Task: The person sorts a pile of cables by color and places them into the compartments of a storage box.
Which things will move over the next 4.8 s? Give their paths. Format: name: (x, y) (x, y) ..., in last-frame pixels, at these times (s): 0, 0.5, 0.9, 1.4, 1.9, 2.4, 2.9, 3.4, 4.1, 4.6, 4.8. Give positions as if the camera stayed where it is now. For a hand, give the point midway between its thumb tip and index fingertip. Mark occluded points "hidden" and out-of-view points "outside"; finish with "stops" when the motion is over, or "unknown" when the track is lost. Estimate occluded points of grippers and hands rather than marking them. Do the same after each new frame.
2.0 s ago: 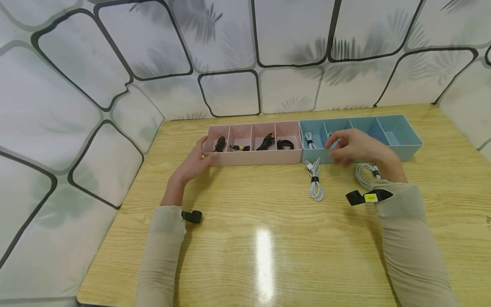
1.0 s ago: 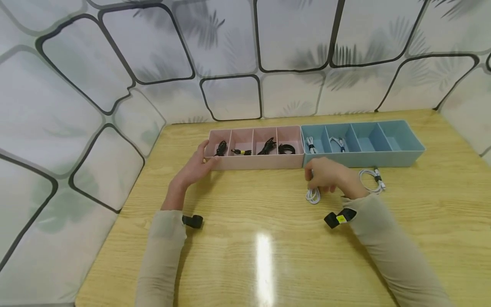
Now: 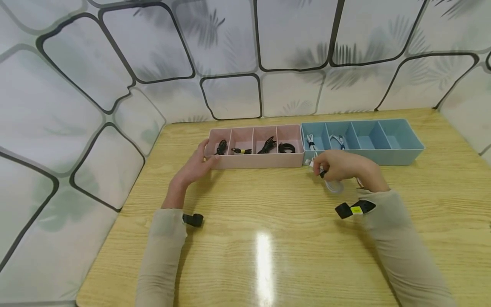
white bundled USB cable: (327, 177) (333, 172) (339, 153) (359, 131) (371, 130) (370, 132) (371, 132) (370, 134) stops
right hand: (322, 176) (326, 173) (334, 151) (354, 128) (367, 126) (367, 127) (369, 126) (368, 129) stops

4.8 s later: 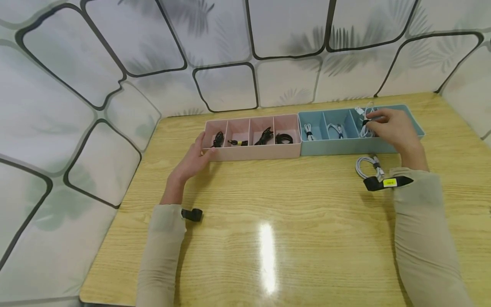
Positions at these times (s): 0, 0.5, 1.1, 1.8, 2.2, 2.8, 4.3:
right hand: (365, 120) (365, 121) (367, 117) (378, 125) (374, 152) (371, 163) (369, 165)

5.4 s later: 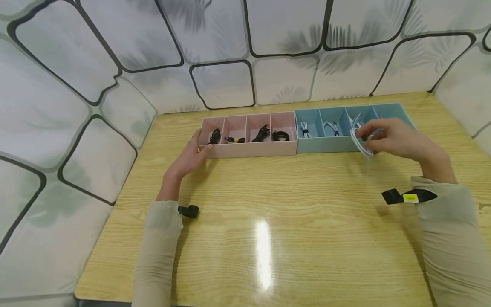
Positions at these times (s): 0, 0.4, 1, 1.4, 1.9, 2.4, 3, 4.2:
white round-coiled cable: (361, 142) (374, 129) (395, 116) (395, 117) (395, 119) (393, 119) (389, 128) (389, 128)
right hand: (361, 141) (373, 127) (398, 114) (399, 116) (401, 117) (401, 117) stops

